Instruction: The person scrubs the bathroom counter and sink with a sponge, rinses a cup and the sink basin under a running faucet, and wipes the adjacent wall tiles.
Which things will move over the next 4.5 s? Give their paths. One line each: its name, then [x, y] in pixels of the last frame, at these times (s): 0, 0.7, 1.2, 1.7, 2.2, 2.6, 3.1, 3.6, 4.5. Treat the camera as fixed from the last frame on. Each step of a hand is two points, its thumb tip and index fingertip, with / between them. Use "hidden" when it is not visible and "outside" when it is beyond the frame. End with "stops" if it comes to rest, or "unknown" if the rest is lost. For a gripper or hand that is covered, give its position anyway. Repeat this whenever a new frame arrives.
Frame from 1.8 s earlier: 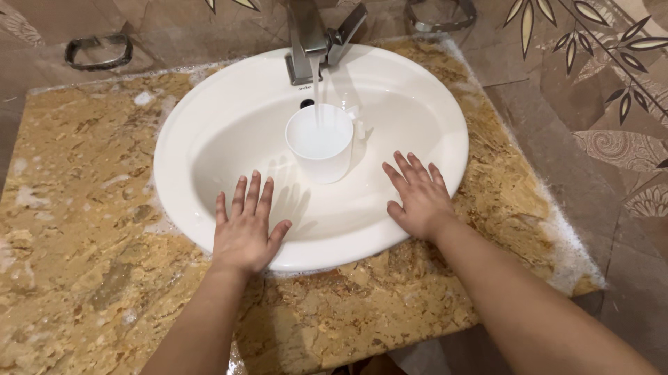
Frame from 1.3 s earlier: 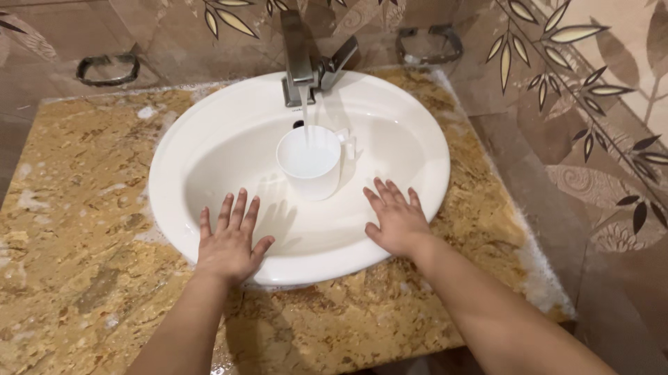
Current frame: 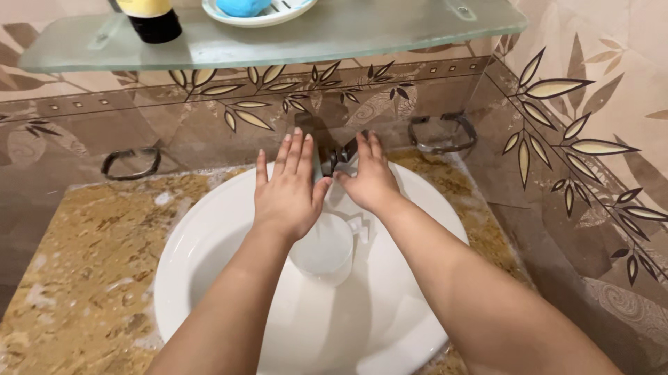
white plastic mug: [324, 250] [324, 250] [324, 250] [326, 254] [375, 203] [388, 177] [418, 209] [464, 211] [539, 318]
left hand: [327, 181]/[306, 137] [328, 169]/[312, 135] [329, 168]/[311, 134] [328, 169]/[311, 135] [309, 163]/[303, 159] [311, 160]/[324, 163] [346, 199]/[339, 189] [375, 208]/[365, 186] [446, 285]/[435, 254]
right hand: [337, 177]/[362, 132] [334, 157]/[364, 128] [335, 173]/[356, 135] [356, 248]/[351, 236] [390, 174]/[395, 162] [405, 144]/[410, 131] [421, 169]/[436, 160] [475, 173]/[489, 167] [550, 275]/[553, 259]

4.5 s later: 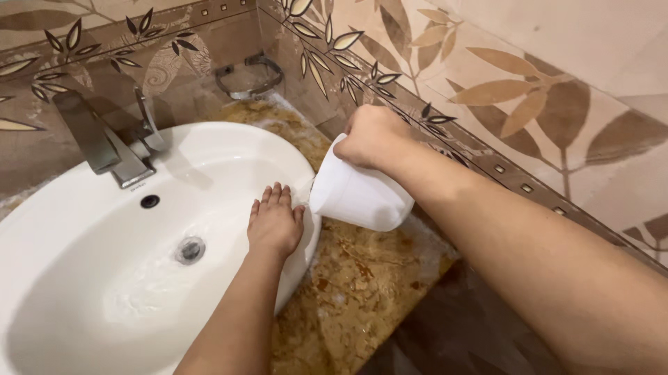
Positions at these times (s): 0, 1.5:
white plastic mug: [358, 190] outside
left hand: [300, 206]/[284, 186] [221, 350]/[215, 337]
right hand: [348, 151]/[350, 140] [222, 330]/[207, 289]

